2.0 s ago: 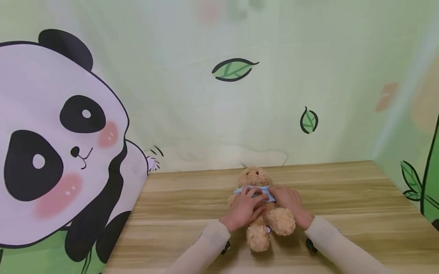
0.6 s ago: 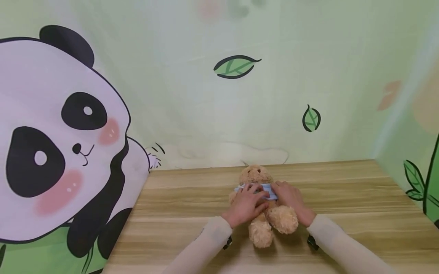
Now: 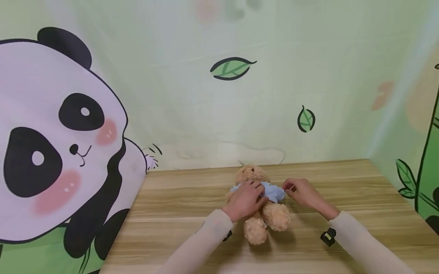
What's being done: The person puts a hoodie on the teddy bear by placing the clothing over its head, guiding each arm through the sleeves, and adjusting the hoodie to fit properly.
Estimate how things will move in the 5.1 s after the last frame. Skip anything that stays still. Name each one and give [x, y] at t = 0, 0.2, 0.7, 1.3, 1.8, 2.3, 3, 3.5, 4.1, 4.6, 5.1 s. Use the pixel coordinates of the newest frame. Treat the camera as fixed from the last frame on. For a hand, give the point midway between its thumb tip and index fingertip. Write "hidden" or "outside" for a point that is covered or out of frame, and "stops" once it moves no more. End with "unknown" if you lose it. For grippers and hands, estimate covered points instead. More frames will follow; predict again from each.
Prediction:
light blue toy hoodie: [265, 192] [264, 192] [260, 191] [261, 191] [262, 192] [260, 192] [258, 192] [259, 192] [252, 191] stops
left hand: [259, 192] [259, 190] [262, 186] [262, 187] [261, 191] [262, 189] [261, 191] [260, 189] [228, 185] [225, 194] [234, 197]
right hand: [276, 186] [275, 187] [270, 185] [269, 185] [273, 185] [270, 186] [269, 184] [271, 184] [256, 190] [251, 193] [253, 192]

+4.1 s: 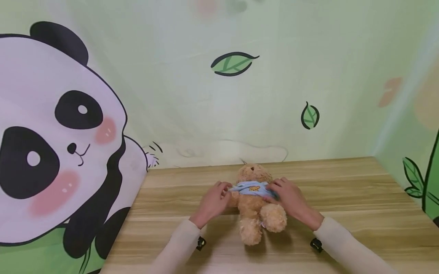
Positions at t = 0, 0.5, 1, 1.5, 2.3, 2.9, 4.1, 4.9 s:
left hand: [230, 184] [227, 192] [236, 195] [240, 194] [237, 194] [238, 195] [236, 197] [237, 192]
right hand: [258, 189] [253, 192] [255, 191] [254, 193] [249, 194] [250, 197] [251, 198] [249, 190]

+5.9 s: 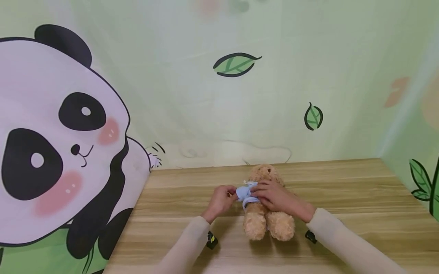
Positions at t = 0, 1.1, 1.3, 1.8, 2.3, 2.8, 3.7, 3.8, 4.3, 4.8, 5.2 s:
light blue toy hoodie: [250, 193] [251, 194] [251, 195] [249, 195] [251, 196] [250, 196] [251, 197] [251, 197] [262, 195] stops
right hand: [249, 191] [247, 189] [246, 191] [246, 193] [246, 192] [247, 194] [247, 194] [248, 192] [279, 183] [286, 189] [283, 189]

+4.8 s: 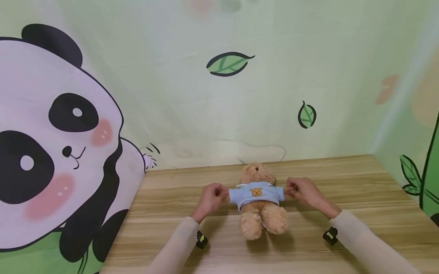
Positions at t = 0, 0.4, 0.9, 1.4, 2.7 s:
left hand: [225, 188] [225, 186] [242, 196] [247, 200] [244, 199]
right hand: [281, 187] [278, 187] [264, 195] stops

